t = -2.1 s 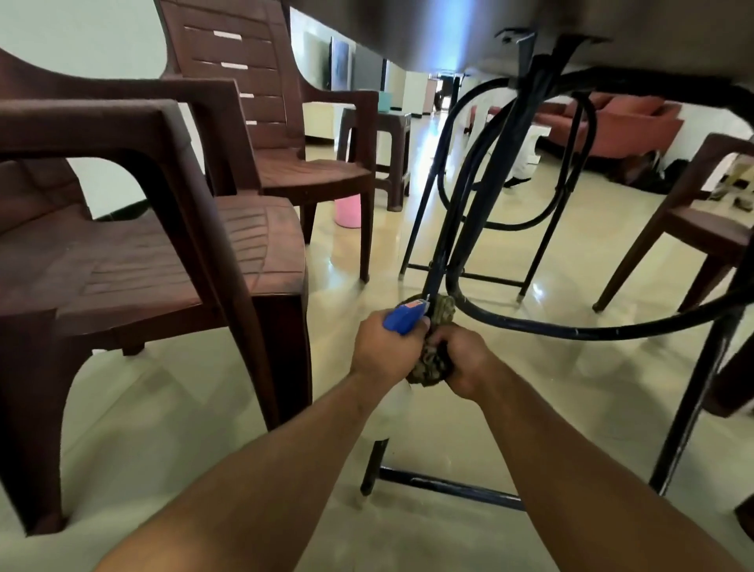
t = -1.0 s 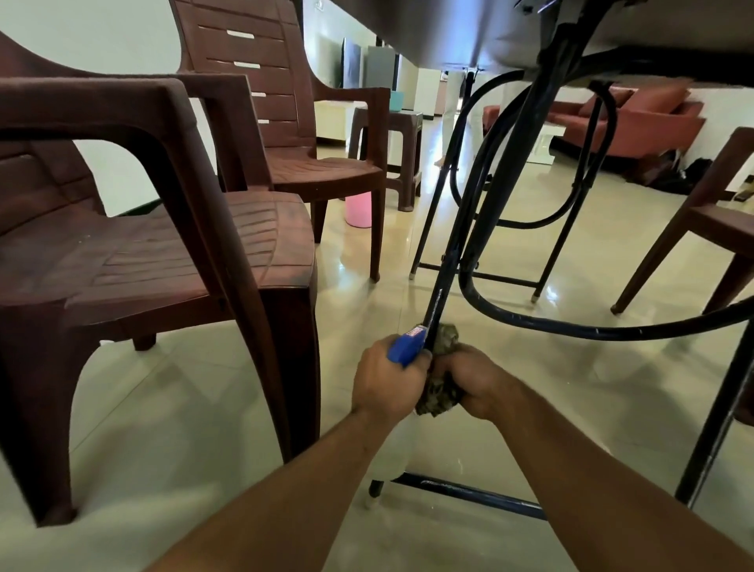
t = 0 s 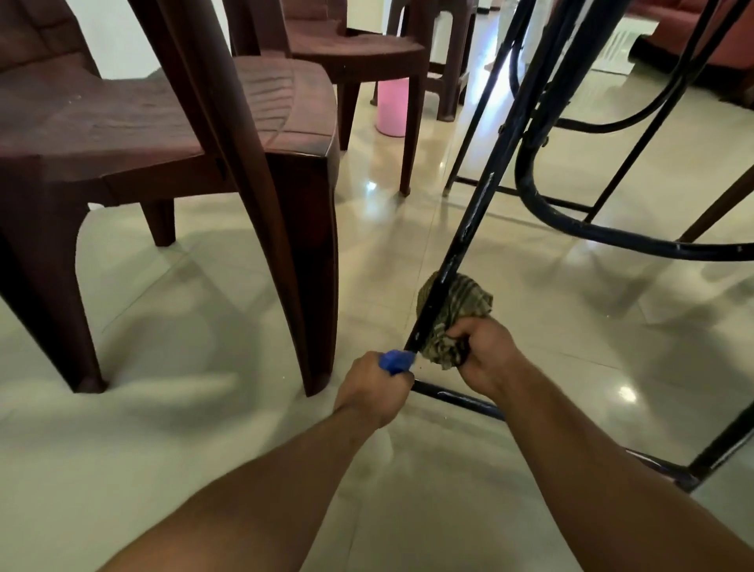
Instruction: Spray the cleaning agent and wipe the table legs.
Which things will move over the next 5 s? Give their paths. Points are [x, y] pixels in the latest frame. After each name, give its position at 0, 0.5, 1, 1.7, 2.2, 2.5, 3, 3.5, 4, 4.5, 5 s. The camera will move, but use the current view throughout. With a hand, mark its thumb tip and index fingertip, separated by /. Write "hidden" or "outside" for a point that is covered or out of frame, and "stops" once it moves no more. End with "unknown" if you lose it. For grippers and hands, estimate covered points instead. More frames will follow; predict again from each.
spray bottle with blue nozzle: [396, 362] [391, 350] [439, 193] [394, 243] [382, 335] [366, 350] [377, 355] [490, 389] [595, 462] [571, 452] [434, 406]
green checked cloth: [450, 316] [429, 356] [513, 195] [484, 180] [457, 236] [399, 396] [406, 403] [608, 483] [649, 466] [596, 435] [473, 399]
left hand: [413, 370]/[407, 377] [403, 363]/[403, 369] [465, 199]/[460, 205] [425, 241]/[414, 257] [408, 330]/[399, 336] [390, 349]/[379, 361] [402, 356]/[393, 365] [509, 397]/[493, 408] [613, 469]/[595, 477] [583, 459]/[570, 473] [448, 410]/[443, 415]
right hand: [450, 340]/[438, 320] [429, 341]/[420, 337] [457, 239]/[457, 200] [462, 240]/[442, 191] [444, 289]/[436, 241] [386, 431]/[373, 394] [363, 441]/[357, 413] [607, 455]/[597, 459] [646, 501]/[648, 448] [602, 478]/[584, 417] [469, 440]/[448, 384]

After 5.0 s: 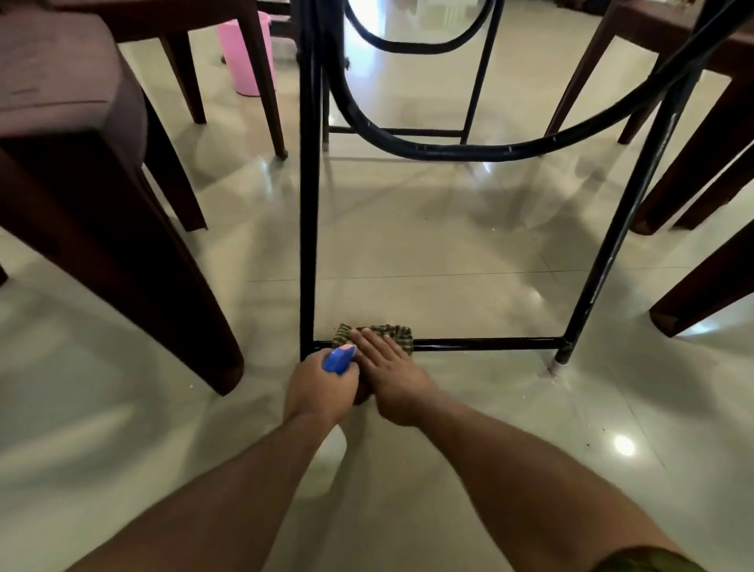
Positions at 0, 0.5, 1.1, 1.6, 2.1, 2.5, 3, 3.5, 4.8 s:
spray bottle with blue nozzle: [338, 361] [283, 353] [432, 354] [543, 346] [562, 313] [584, 256] [622, 176] [623, 104] [560, 214]
green checked cloth: [377, 342] [351, 350] [527, 348] [607, 333] [567, 322] [596, 288] [589, 255] [645, 144] [620, 197]
left hand: [352, 360]/[350, 366] [300, 351]/[296, 347] [442, 360]/[432, 374] [557, 349]/[559, 359] [581, 313]/[569, 328] [596, 260]/[582, 274] [636, 185]/[624, 203] [656, 111]/[645, 126] [588, 218]/[572, 236]
right hand: [382, 380]/[350, 336] [304, 375]/[318, 331] [536, 362]/[535, 331] [594, 340]/[597, 329] [548, 333]/[562, 313] [581, 302]/[579, 279] [568, 280]/[592, 248] [625, 162]/[659, 127] [602, 206]/[630, 185]

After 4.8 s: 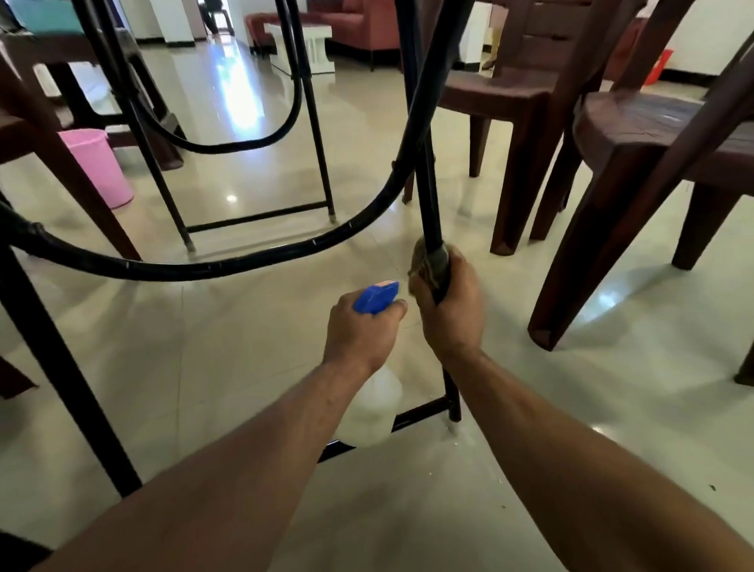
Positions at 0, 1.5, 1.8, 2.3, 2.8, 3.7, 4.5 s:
spray bottle with blue nozzle: [375, 300] [204, 415] [136, 503] [139, 512] [302, 451] hidden hidden
green checked cloth: [429, 265] [266, 474] [247, 486] [337, 441] [370, 474] hidden hidden
left hand: [400, 298]/[394, 318] [233, 420]/[217, 443] [172, 502]/[156, 523] [169, 515]/[139, 543] [318, 460]/[301, 474] unknown
right hand: [416, 277]/[434, 253] [217, 521]/[210, 485] [185, 532]/[187, 501] [346, 452]/[332, 428] [362, 472]/[367, 460] unknown

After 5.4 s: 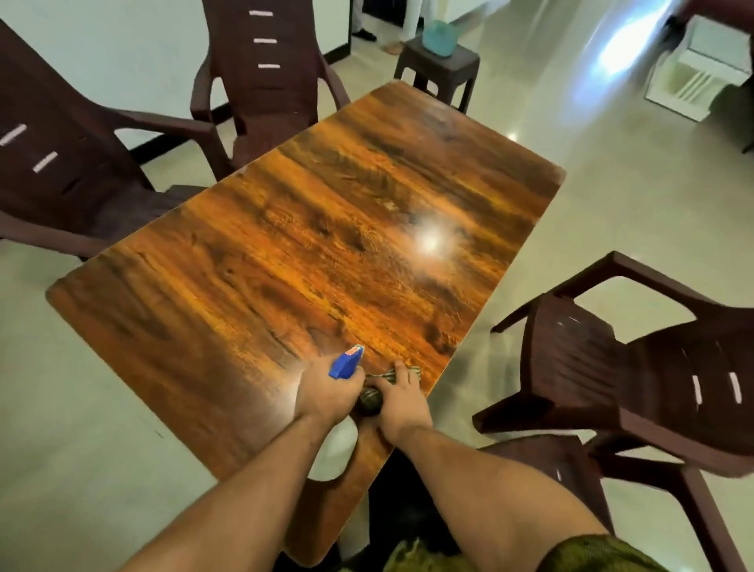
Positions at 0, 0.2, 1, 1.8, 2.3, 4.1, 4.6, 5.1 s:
spray bottle with blue nozzle: [345, 364] [371, 315] [501, 201] [511, 106] [496, 103] [499, 195] [474, 244] [470, 258]
green checked cloth: [382, 389] [411, 331] [514, 222] [515, 145] [544, 174] hidden [456, 231] [446, 254]
left hand: [359, 368]/[347, 382] [384, 318]/[373, 332] [508, 202]/[509, 212] [514, 108]/[519, 109] [502, 102]/[505, 109] [496, 193]/[497, 198] [472, 240]/[473, 242] [466, 253]/[466, 255]
right hand: [378, 410]/[370, 377] [412, 348]/[403, 323] [518, 234]/[505, 220] [525, 151]/[509, 142] [562, 173]/[556, 182] unknown

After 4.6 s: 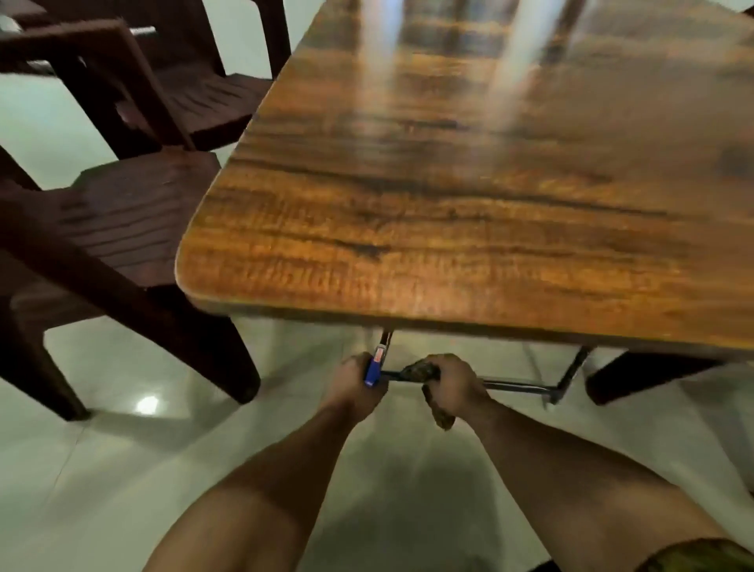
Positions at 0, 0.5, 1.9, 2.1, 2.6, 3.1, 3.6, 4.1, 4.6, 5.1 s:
spray bottle with blue nozzle: [375, 369] [366, 333] [357, 312] [358, 311] [336, 328] [341, 358] [339, 349] [338, 356] [340, 366] [339, 374]
green checked cloth: [429, 387] [411, 342] hidden [405, 291] [372, 339] [378, 364] [395, 318] [388, 352] [378, 373] [379, 364]
left hand: [384, 379]/[378, 374] [379, 341]/[376, 339] [372, 317]/[370, 321] [372, 315]/[367, 323] [350, 332]/[343, 338] [351, 360]/[347, 365] [353, 352]/[348, 357] [351, 360]/[347, 363] [352, 369]/[347, 376] [350, 377]/[347, 381]
right hand: [434, 382]/[414, 378] [409, 332]/[415, 325] [384, 304]/[366, 270] [397, 290]/[385, 252] [378, 345]/[370, 318] [392, 364]/[367, 341] [378, 335]/[395, 307] [380, 355]/[379, 338] [372, 368]/[368, 365] [389, 386]/[385, 355]

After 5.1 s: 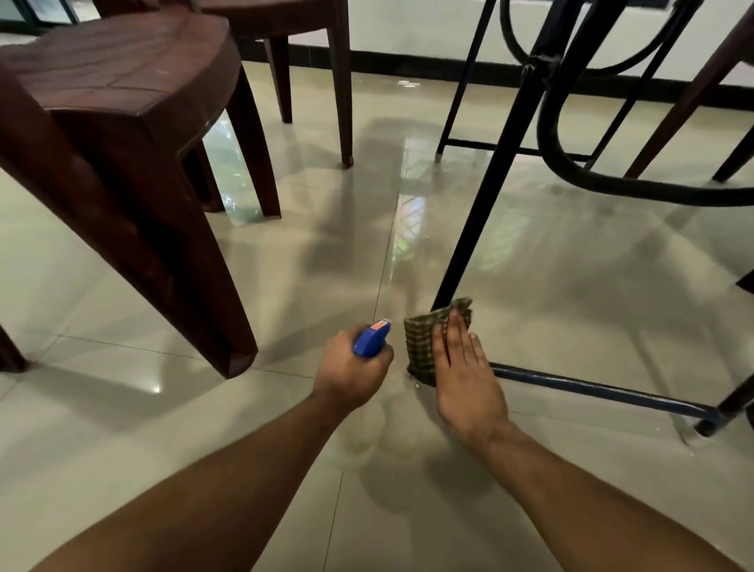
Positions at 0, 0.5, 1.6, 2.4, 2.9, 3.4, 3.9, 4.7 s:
spray bottle with blue nozzle: [371, 341] [371, 356] [585, 399] [636, 422] [578, 416] [513, 392] [463, 390] [483, 395]
green checked cloth: [434, 339] [417, 386] [717, 482] [668, 416] [658, 411] [548, 395] [531, 383] [602, 405]
left hand: [389, 349]/[384, 353] [387, 361]/[380, 358] [596, 412]/[603, 416] [644, 437]/[651, 445] [593, 432]/[593, 431] [528, 401]/[527, 404] [480, 398]/[474, 391] [498, 404]/[493, 405]
right hand: [447, 374]/[444, 325] [412, 410]/[392, 375] [726, 458]/[699, 457] [650, 440]/[660, 385] [653, 438]/[682, 388] [557, 419]/[552, 360] [524, 395]/[534, 352] [598, 428]/[608, 387]

